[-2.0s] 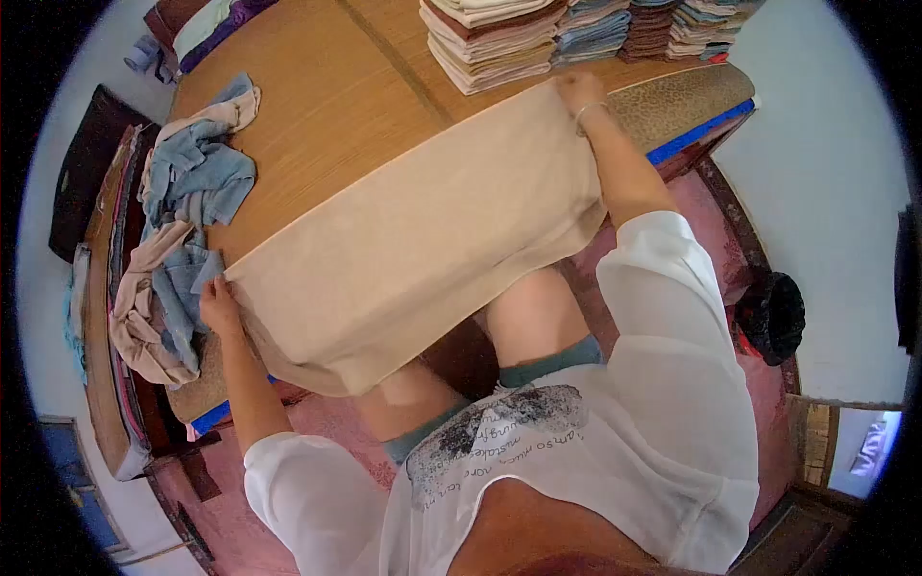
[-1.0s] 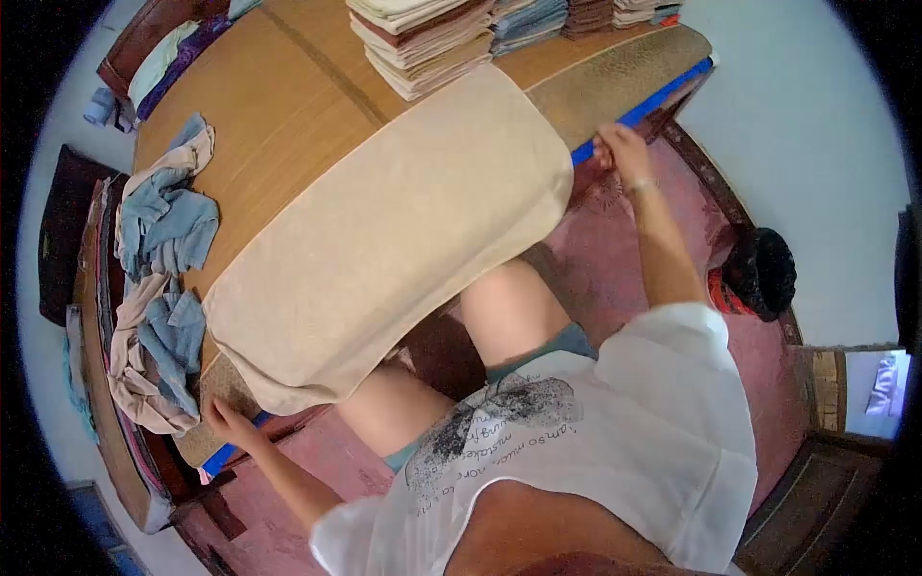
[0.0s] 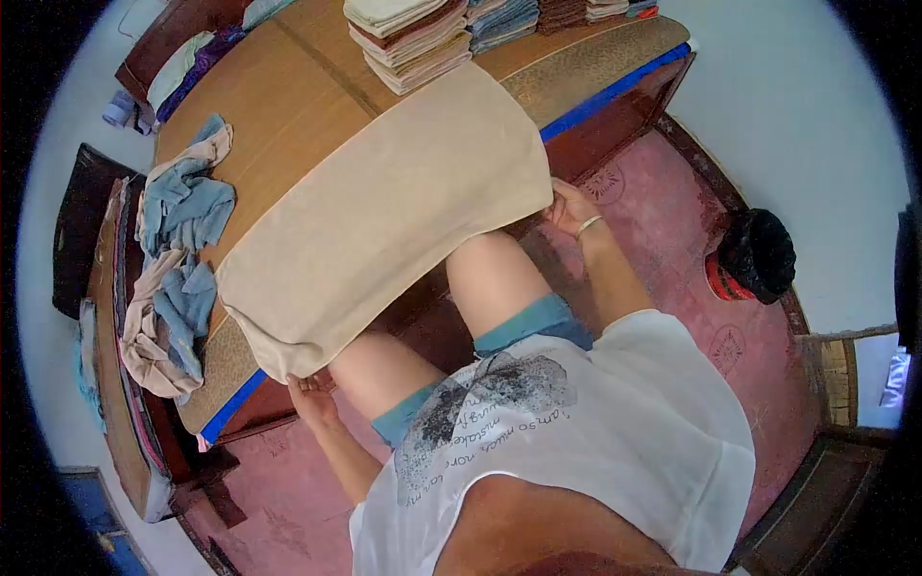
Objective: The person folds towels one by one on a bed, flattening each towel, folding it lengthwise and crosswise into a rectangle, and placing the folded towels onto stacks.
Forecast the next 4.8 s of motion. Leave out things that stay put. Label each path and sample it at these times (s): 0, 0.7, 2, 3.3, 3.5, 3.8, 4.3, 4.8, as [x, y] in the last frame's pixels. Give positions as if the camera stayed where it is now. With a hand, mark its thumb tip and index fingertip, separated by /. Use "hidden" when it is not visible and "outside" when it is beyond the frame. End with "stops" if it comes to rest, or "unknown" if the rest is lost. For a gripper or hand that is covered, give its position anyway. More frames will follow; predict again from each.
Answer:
cream towel: [383, 220] [385, 238] [378, 220] [371, 228] [372, 227] [374, 228] [337, 219] [349, 226]
left hand: [286, 376]/[297, 365] [265, 419]/[253, 411] [214, 311]/[212, 305] [228, 310]/[218, 310] [230, 311]/[222, 311] [219, 311]/[219, 312] [163, 382]/[162, 373] [174, 364]/[168, 357]
right hand: [552, 173]/[540, 175] [597, 170]/[594, 160] [502, 83]/[504, 78] [505, 85]/[509, 80] [508, 85]/[512, 80] [510, 81]/[512, 80] [568, 35]/[563, 30] [536, 47]/[535, 39]

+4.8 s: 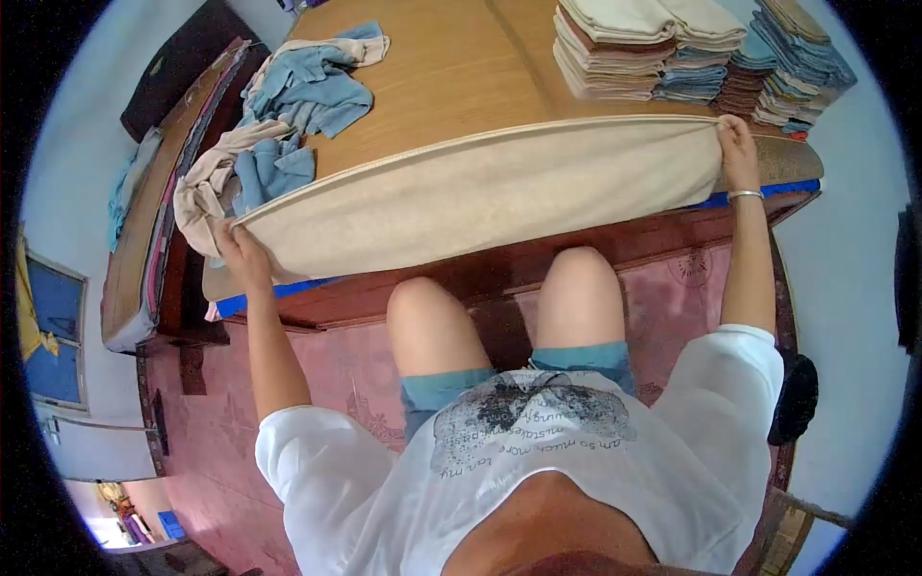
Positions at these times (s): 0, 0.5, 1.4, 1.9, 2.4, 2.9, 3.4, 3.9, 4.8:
cream towel: [490, 190] [493, 185] [510, 184] [507, 191] [502, 184] [514, 187] stops
left hand: [235, 227]/[232, 218] [306, 192]/[296, 194] [299, 241]/[286, 233] [302, 253]/[290, 243] [451, 198]/[436, 172] [456, 212]/[434, 176] unknown
right hand: [717, 126]/[717, 119] [653, 121]/[659, 116] [669, 177]/[671, 184] [683, 179]/[689, 174] [522, 196]/[527, 168] [638, 153]/[652, 130] [652, 154]/[663, 156] [653, 145]/[659, 133] [610, 158]/[614, 138]

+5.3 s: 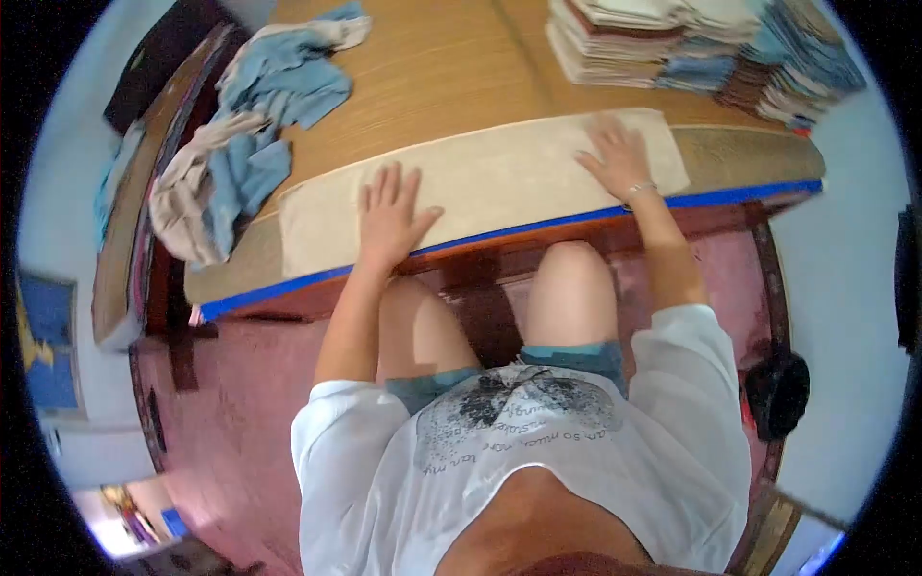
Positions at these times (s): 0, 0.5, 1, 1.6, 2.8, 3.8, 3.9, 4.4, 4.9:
cream towel: [483, 180] [459, 188] [471, 184] [471, 186] [479, 183] [496, 176] [495, 182] [537, 162] [561, 161]
left hand: [434, 209]/[414, 170] [312, 217]/[285, 198] [342, 204]/[319, 179] [521, 233]/[512, 179] [345, 234]/[320, 204] [315, 168]/[314, 162] [407, 133]/[402, 116] [587, 266]/[591, 236] [527, 236]/[510, 190]

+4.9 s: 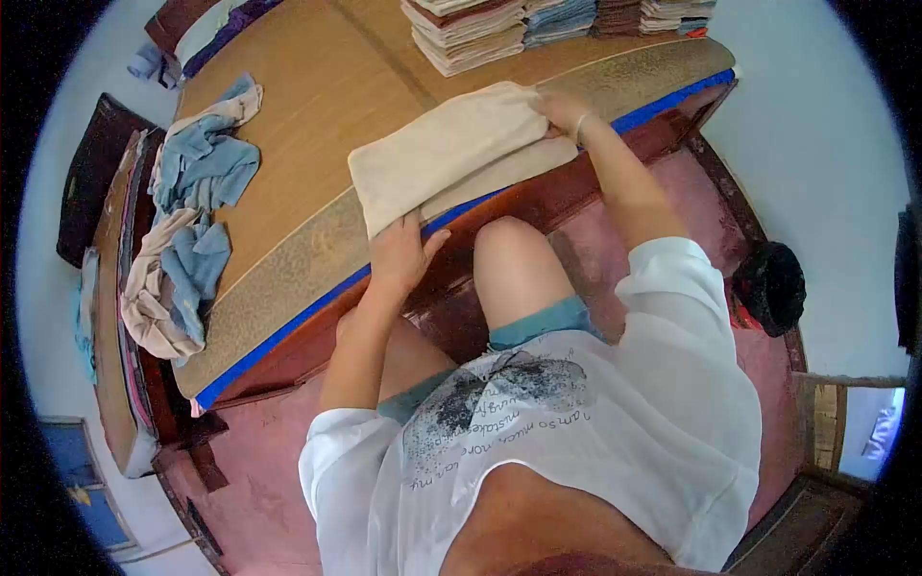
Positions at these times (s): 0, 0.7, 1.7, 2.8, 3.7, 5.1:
cream towel: [454, 151] [468, 155] [468, 158] [416, 201] [348, 175] [369, 201]
left hand: [443, 230]/[413, 196] [449, 237]/[421, 209] [383, 253]/[381, 233] [276, 304]/[266, 301] [283, 269]/[277, 259] unknown
right hand: [525, 99]/[518, 101] [566, 136]/[569, 106] [567, 153]/[571, 151] [599, 83]/[591, 66] [467, 130]/[465, 125] [395, 197]/[384, 153]

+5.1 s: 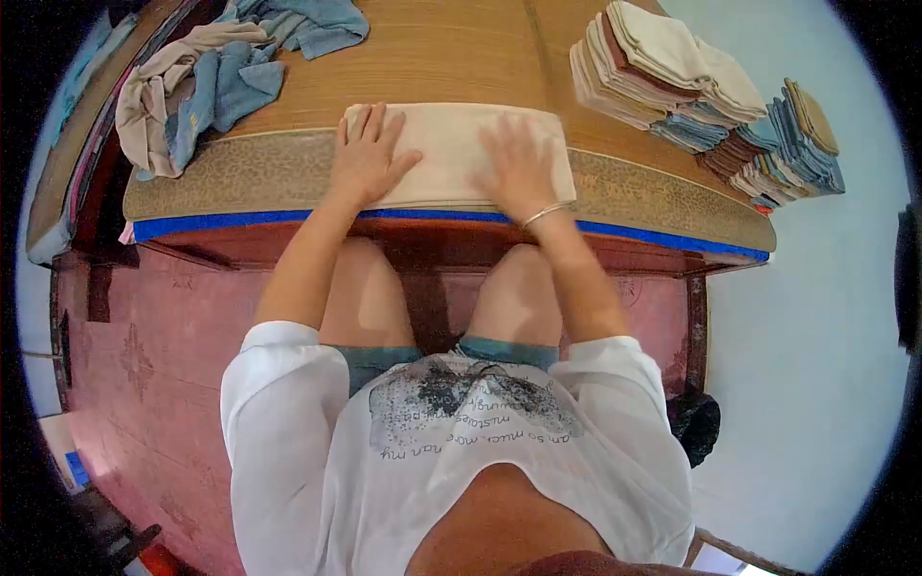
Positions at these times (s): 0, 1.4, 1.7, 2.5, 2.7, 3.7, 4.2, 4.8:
cream towel: [455, 154] [416, 154] [412, 145] [401, 137] [391, 142] [383, 151] [406, 150] [451, 214]
right hand: [482, 169]/[501, 126] [501, 154]/[511, 134] [448, 190]/[439, 160] [417, 190]/[406, 166] [403, 193]/[391, 171] [405, 157]/[411, 124] [429, 177]/[453, 156] [461, 259]/[453, 252]

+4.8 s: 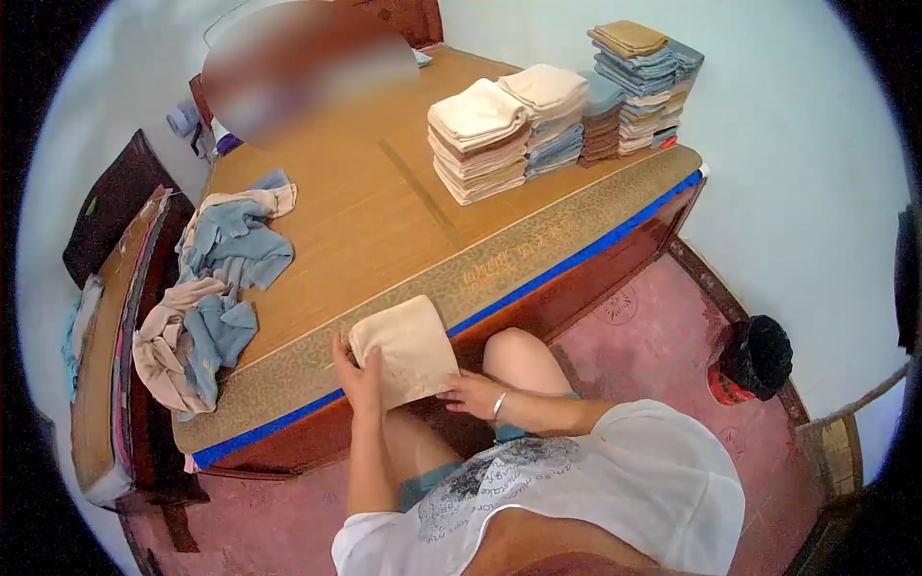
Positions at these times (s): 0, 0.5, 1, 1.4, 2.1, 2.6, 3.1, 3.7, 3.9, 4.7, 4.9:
cream towel: [405, 350] [427, 349] [581, 318] [535, 82] [532, 74] [537, 82] [521, 80] [511, 86] stops
left hand: [376, 350]/[340, 330] [395, 365]/[366, 346] [397, 322]/[385, 307] [404, 309]/[399, 300] [402, 308]/[399, 302] [400, 308]/[397, 302] [400, 309]/[398, 304] [396, 310]/[391, 306] [318, 312]/[314, 310] [214, 386]/[203, 386] [205, 381]/[189, 382]
right hand: [445, 375]/[440, 375] [454, 354]/[448, 341] [579, 295]/[566, 293] [573, 55]/[556, 50] [536, 67]/[539, 66] [548, 88]/[552, 86] [508, 102]/[513, 82] [417, 266]/[418, 238] stops

